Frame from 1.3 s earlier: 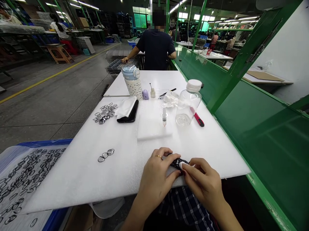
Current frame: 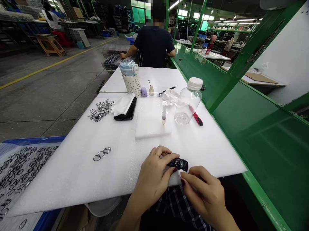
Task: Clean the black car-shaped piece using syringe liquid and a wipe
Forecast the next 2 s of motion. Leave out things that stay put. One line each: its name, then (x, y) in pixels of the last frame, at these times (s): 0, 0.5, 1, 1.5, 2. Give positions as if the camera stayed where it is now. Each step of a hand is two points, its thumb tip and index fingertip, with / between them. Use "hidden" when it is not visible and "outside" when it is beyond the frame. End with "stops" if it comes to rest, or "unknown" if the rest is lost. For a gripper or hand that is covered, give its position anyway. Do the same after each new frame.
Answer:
white cloth wipe: (181, 173) (180, 172) (186, 162) (190, 163) (190, 162)
right hand: (188, 178)/(181, 172) (187, 177)/(180, 171) (189, 164)/(182, 160) stops

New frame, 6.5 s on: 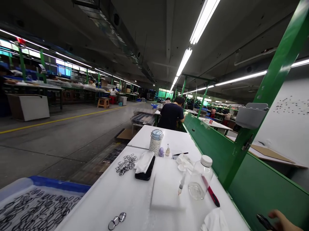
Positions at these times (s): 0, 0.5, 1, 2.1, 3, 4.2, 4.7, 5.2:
clear plastic syringe: (182, 183) (182, 183) (181, 185) (220, 225) outside outside outside outside

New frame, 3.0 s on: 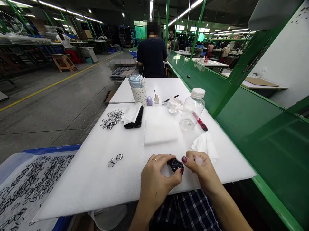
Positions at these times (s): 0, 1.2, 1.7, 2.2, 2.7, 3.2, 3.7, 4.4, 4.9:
white cloth wipe: (205, 145) (205, 145) (205, 145) (205, 145) (204, 148) (203, 150) (211, 149) (222, 152) (224, 155)
clear plastic syringe: (198, 160) (201, 149) (202, 150) (202, 152) (201, 112) (165, 119) stops
left hand: (177, 169)/(178, 157) (177, 170)/(178, 161) (177, 170)/(179, 160) (177, 170)/(180, 160) (176, 171)/(178, 158) (175, 179)/(178, 161) (180, 186)/(178, 158) (104, 165)/(106, 167) (106, 164)/(107, 167)
right hand: (186, 155)/(198, 169) (221, 135)/(201, 162) (224, 137)/(201, 164) (223, 139)/(201, 165) (225, 102)/(193, 126) (212, 127)/(213, 137) (218, 132)/(218, 136) (233, 131)/(233, 140) (227, 133)/(226, 135)

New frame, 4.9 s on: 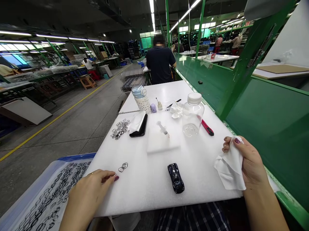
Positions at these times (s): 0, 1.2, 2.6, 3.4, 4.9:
white cloth wipe: (231, 166) (230, 158) (187, 171) (166, 178) (189, 175)
small black-rimmed clear window piece: (116, 175) (135, 182) (151, 175) (151, 179) hidden
left hand: (113, 174)/(115, 177) (135, 181)/(138, 180) (158, 173)/(163, 170) (163, 178)/(164, 174) (172, 181)/(173, 167)
right hand: (233, 140)/(232, 142) (243, 139)/(236, 136) (179, 173)/(181, 176) (167, 188)/(160, 186) (184, 176)/(182, 176)

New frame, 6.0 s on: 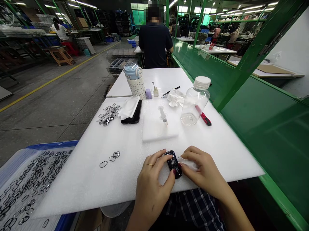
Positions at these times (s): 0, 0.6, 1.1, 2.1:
white cloth wipe: (187, 163) (187, 162) (185, 165) (209, 148)
right hand: (182, 164)/(181, 164) (182, 164)/(180, 164) (187, 168)/(182, 165) (180, 170)/(177, 163)

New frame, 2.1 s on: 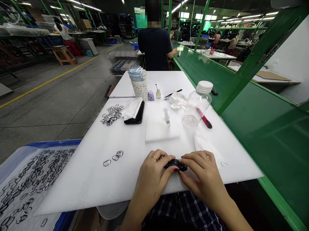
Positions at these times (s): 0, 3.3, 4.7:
black toy car body: (214, 92) hidden (172, 168)
clear plastic syringe: (167, 117) (167, 117) (204, 156)
right hand: (182, 170)/(179, 163) (170, 142)/(167, 128) (224, 141)/(201, 169)

